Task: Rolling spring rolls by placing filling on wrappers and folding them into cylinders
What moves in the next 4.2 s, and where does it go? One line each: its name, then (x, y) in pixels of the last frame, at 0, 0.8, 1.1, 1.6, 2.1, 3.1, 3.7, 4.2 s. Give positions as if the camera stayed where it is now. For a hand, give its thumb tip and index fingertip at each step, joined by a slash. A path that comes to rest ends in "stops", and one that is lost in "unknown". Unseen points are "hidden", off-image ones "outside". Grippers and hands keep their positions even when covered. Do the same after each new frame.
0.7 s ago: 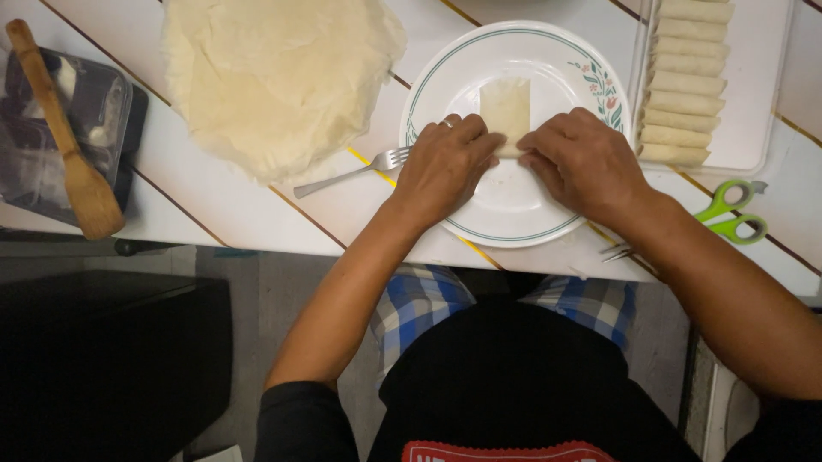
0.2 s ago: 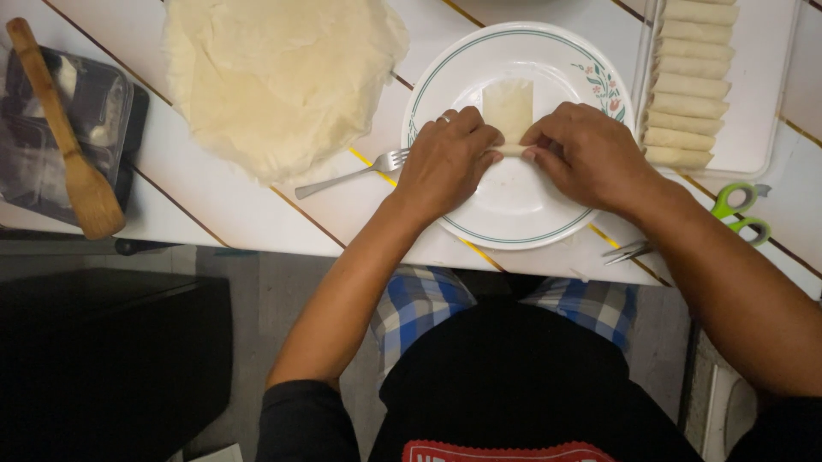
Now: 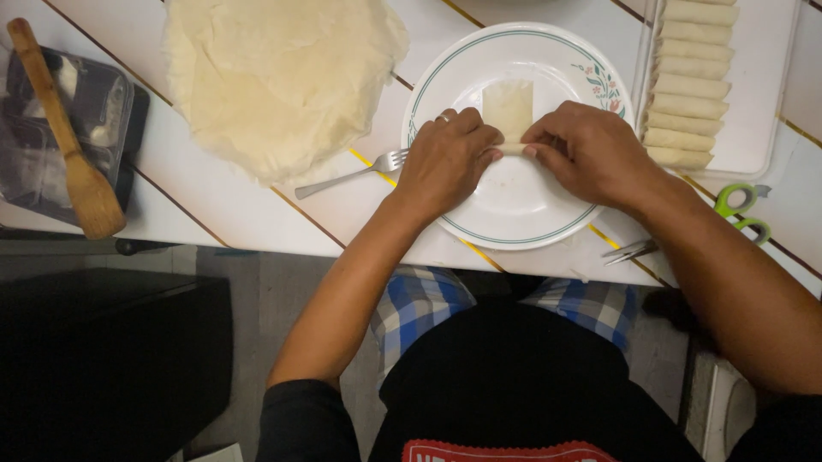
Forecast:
pale spring roll with thin wrapper: (509, 126) (509, 124) (509, 123) (508, 120) (510, 121) (509, 116) (511, 111) (510, 107)
left hand: (495, 148)/(496, 139) (494, 152)/(496, 130) (492, 146)/(495, 134) (494, 147)/(498, 116) (491, 142)/(494, 132) (496, 141)/(499, 123) (494, 130)/(496, 122) (499, 124)/(498, 106)
right hand: (533, 147)/(530, 136) (531, 146)/(525, 140) (532, 146)/(526, 132) (531, 141)/(526, 136) (532, 141)/(528, 126) (531, 137)/(527, 125) (533, 133)/(534, 100) (529, 122)/(529, 111)

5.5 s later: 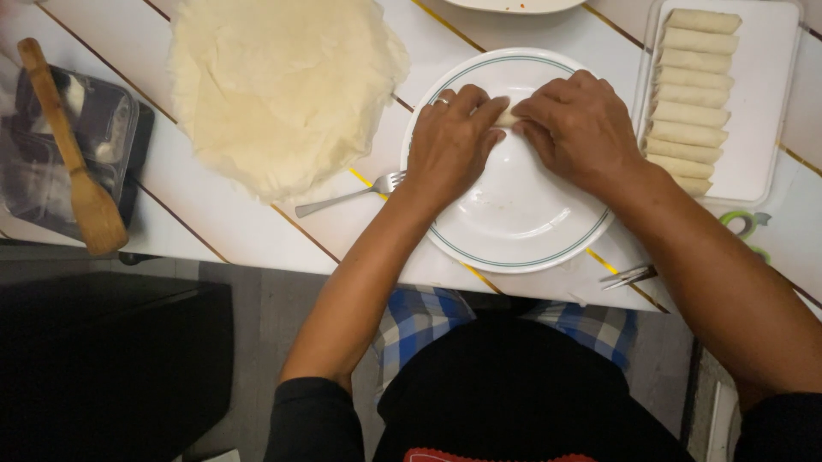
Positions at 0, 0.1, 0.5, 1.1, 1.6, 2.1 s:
pale spring roll with thin wrapper: (507, 117) (507, 117) (508, 111) (514, 112) (515, 181) (507, 246)
left hand: (496, 130)/(501, 105) (493, 129)/(501, 104) (497, 113)/(495, 106) (494, 116)/(496, 113) (527, 196)/(537, 164) (501, 251)/(502, 232)
right hand: (523, 120)/(522, 112) (523, 119)/(521, 109) (519, 113)/(521, 106) (508, 121)/(518, 104) (531, 179)/(523, 177) (513, 264)/(511, 237)

